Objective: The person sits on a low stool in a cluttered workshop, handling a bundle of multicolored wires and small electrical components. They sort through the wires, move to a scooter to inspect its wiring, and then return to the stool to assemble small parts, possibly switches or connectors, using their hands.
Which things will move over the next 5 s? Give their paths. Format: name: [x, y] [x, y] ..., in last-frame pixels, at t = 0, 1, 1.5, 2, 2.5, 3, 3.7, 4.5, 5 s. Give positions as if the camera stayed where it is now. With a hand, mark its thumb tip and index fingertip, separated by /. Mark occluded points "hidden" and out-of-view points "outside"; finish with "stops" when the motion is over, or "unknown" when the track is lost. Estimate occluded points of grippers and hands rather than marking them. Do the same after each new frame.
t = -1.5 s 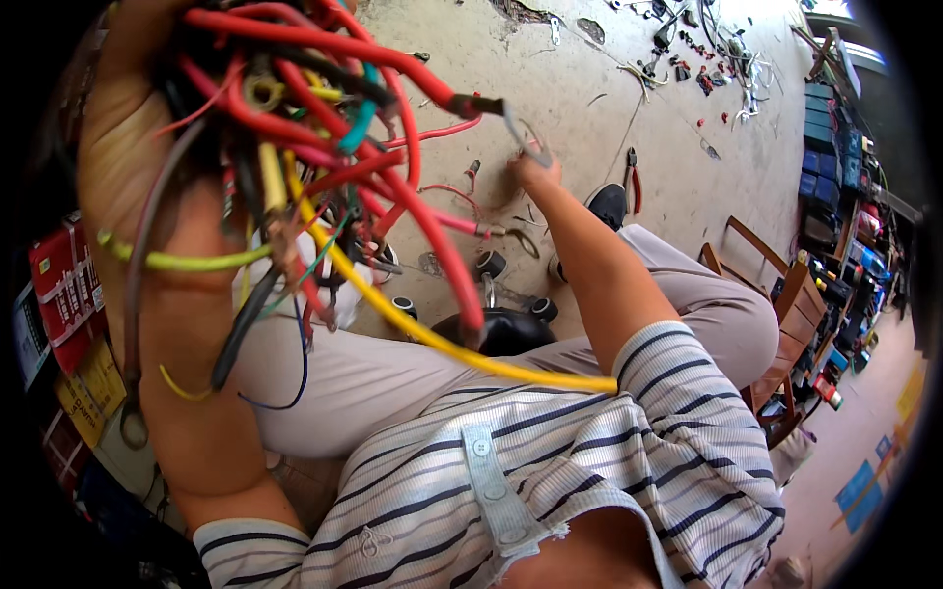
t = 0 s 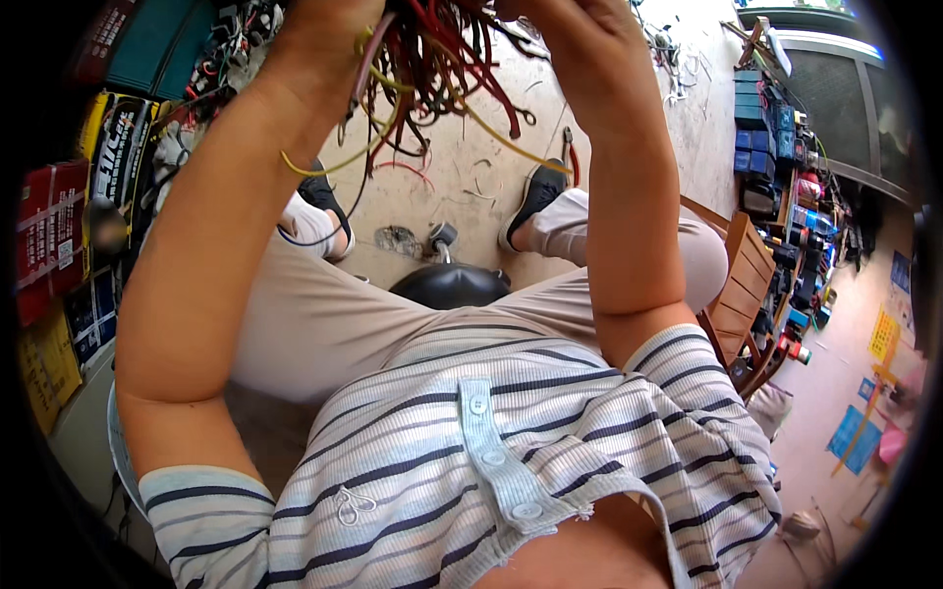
right hand: outside [489, 207]/[489, 208] [487, 174]/[492, 166] [480, 193]/[492, 186] [476, 201]/[484, 195] [448, 206]/[458, 201] [457, 204]/[469, 199] [412, 170]/[422, 163] [427, 171]/[433, 171]

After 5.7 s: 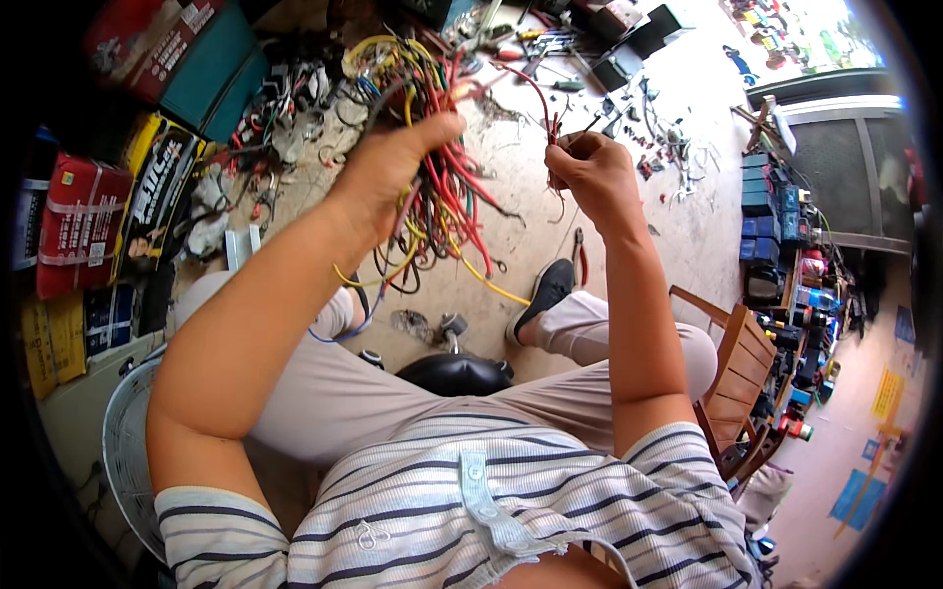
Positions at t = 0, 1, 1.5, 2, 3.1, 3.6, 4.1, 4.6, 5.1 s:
bundle of multicolored wires: [420, 147] [478, 160] [443, 147] [446, 170] [409, 103] [394, 89] [370, 110] [401, 91] [482, 170]
short red wire scraps: [553, 130] [536, 168] hidden hidden hidden hidden hidden hidden hidden
thin wire snippet: hidden hidden hidden hidden [495, 258] [522, 212] [576, 237] [532, 212] hidden
left hand: [458, 116]/[461, 125] [517, 149]/[519, 151] [499, 128]/[500, 128] [462, 65]/[480, 74] [392, 19]/[444, 41] [390, 15]/[425, 28] [372, 39]/[408, 57] [413, 99]/[430, 109] [505, 186]/[507, 187]
right hand: [550, 153]/[553, 162] [534, 166]/[529, 161] [499, 183]/[499, 152] [558, 134]/[531, 128] [488, 271]/[491, 271] [527, 218]/[517, 206] [581, 249]/[571, 242] [540, 212]/[533, 212] [526, 329]/[520, 327]

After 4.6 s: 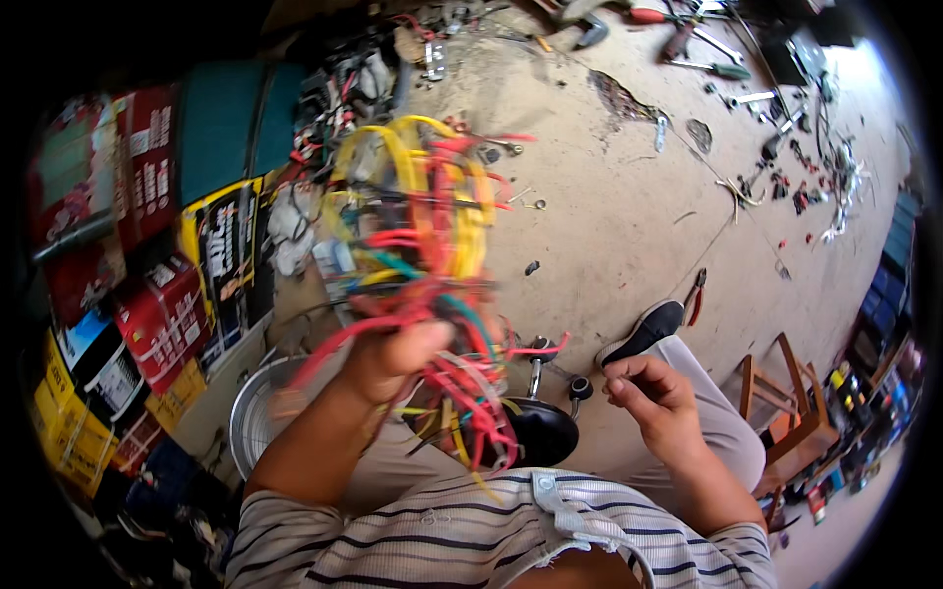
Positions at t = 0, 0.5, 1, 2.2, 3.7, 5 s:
bundle of multicolored wires: [427, 280] [539, 388] outside [158, 586] outside outside
left hand: [436, 341]/[481, 284] [549, 436]/[560, 416] outside unknown
right hand: [616, 385]/[611, 377] [592, 412]/[589, 405] outside/[484, 581] unknown

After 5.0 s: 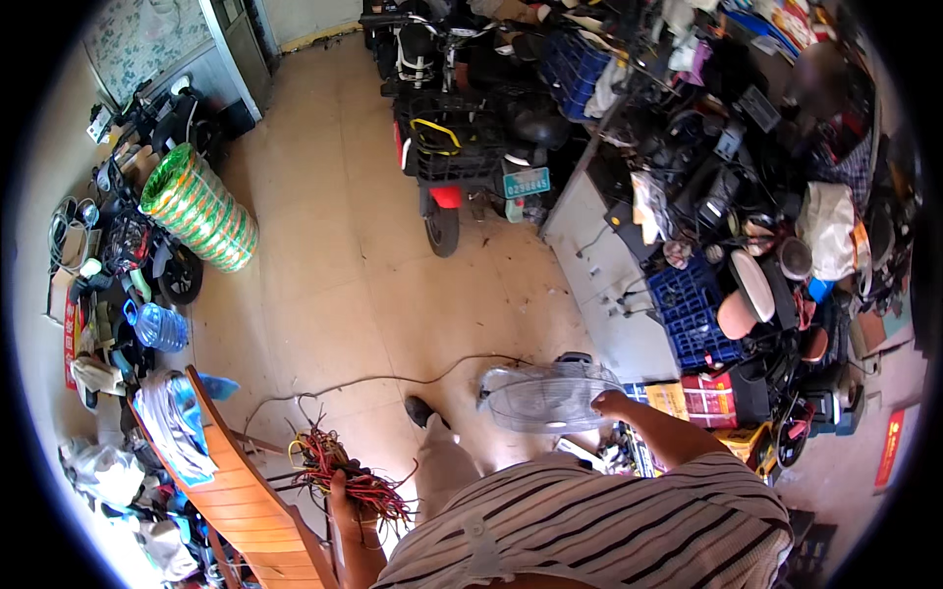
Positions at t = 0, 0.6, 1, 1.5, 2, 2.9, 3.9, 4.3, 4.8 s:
bundle of multicolored wires: [342, 474] [273, 324] [302, 180] [382, 94] [425, 89] [417, 75] [403, 73] [367, 74] [353, 71]
left hand: [337, 474]/[353, 467] [270, 315]/[288, 317] [303, 171]/[314, 179] [383, 99]/[393, 98] [411, 86]/[434, 93] [412, 79]/[430, 85] [394, 72]/[404, 80] [362, 77]/[375, 82] [353, 71]/[360, 79]
right hand: [593, 411]/[593, 411] [527, 380]/[529, 381] [516, 284]/[517, 288] [523, 136]/[526, 137] [545, 132]/[563, 138] [529, 132]/[532, 138] [544, 111]/[554, 122] [553, 134]/[568, 138] [567, 109]/[562, 112]

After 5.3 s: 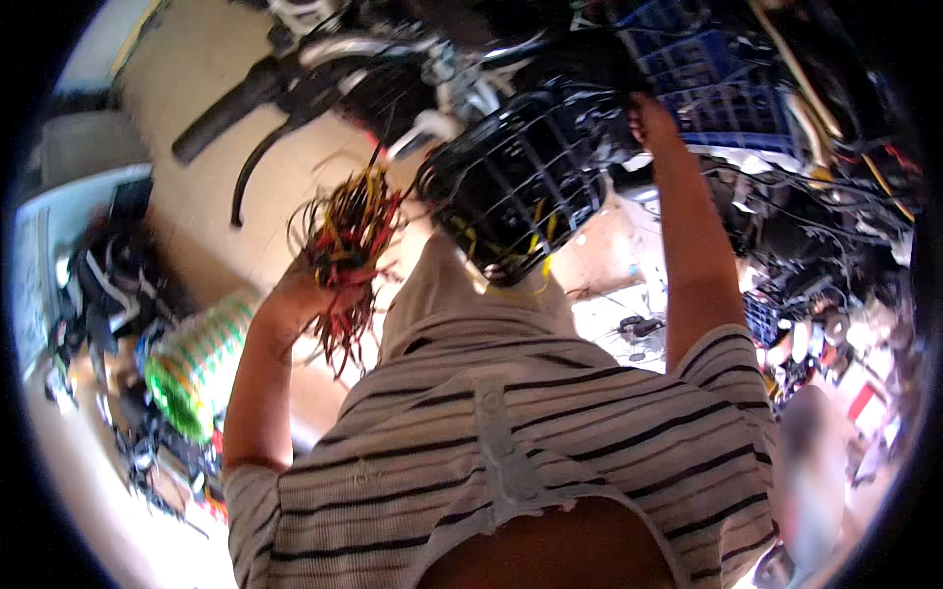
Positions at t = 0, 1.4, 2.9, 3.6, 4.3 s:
bundle of multicolored wires: [349, 250] [570, 116] [577, 94] [545, 116] [526, 120]
black plastic bag: [592, 81] [630, 95] [623, 112] [603, 90] [625, 73]
left hand: [359, 283]/[363, 240] [576, 122]/[581, 112] [587, 105]/[588, 94] [556, 131]/[558, 115] [531, 120]/[538, 109]
right hand: [633, 95]/[634, 107] [641, 91]/[632, 89] [641, 105]/[634, 109] [629, 92]/[630, 103] [645, 81]/[629, 76]

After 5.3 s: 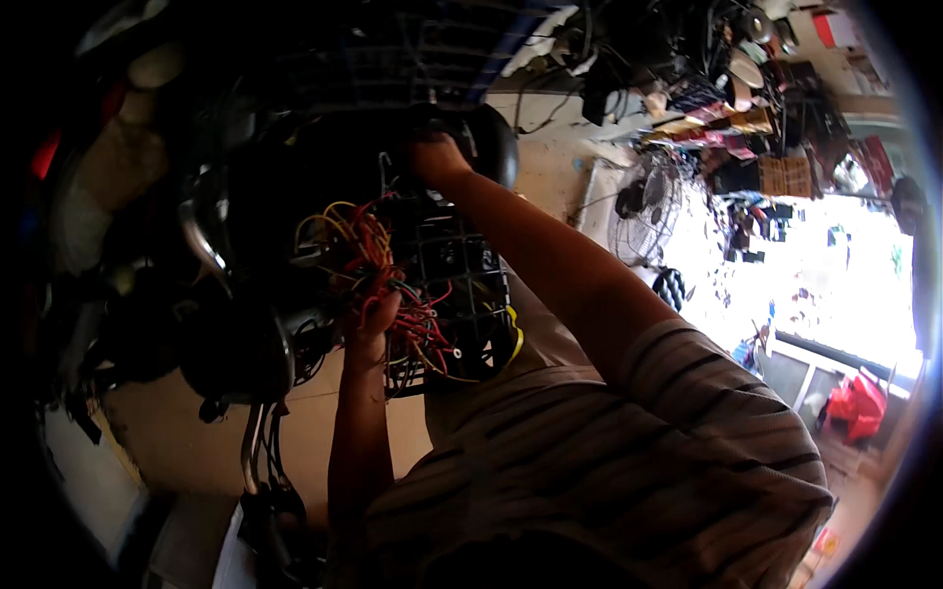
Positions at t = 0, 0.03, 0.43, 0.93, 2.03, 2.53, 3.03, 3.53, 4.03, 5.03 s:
bundle of multicolored wires: [376, 280] [375, 283] [369, 293] [372, 298] [374, 299] [384, 310] [403, 320] [365, 349] [396, 347] [371, 377]
black plastic bag: [390, 155] [390, 156] [375, 167] [374, 172] [366, 163] [375, 163] [382, 160] [376, 163] stops
left hand: [388, 301]/[378, 272] [389, 303]/[378, 273] [392, 314]/[377, 277] [395, 315]/[384, 280] [398, 320]/[386, 288] [401, 324]/[390, 296] [431, 334]/[422, 302] [390, 369]/[385, 343] [415, 360]/[411, 337] [407, 406]/[391, 368]
right hand: [390, 168]/[387, 148] [389, 165]/[389, 145] [401, 135]/[398, 136] [383, 136]/[391, 121] [395, 124]/[402, 137] [401, 141]/[415, 148] [429, 120]/[433, 110] [396, 119]/[414, 124] [420, 135]/[427, 139] [373, 121]/[375, 112]

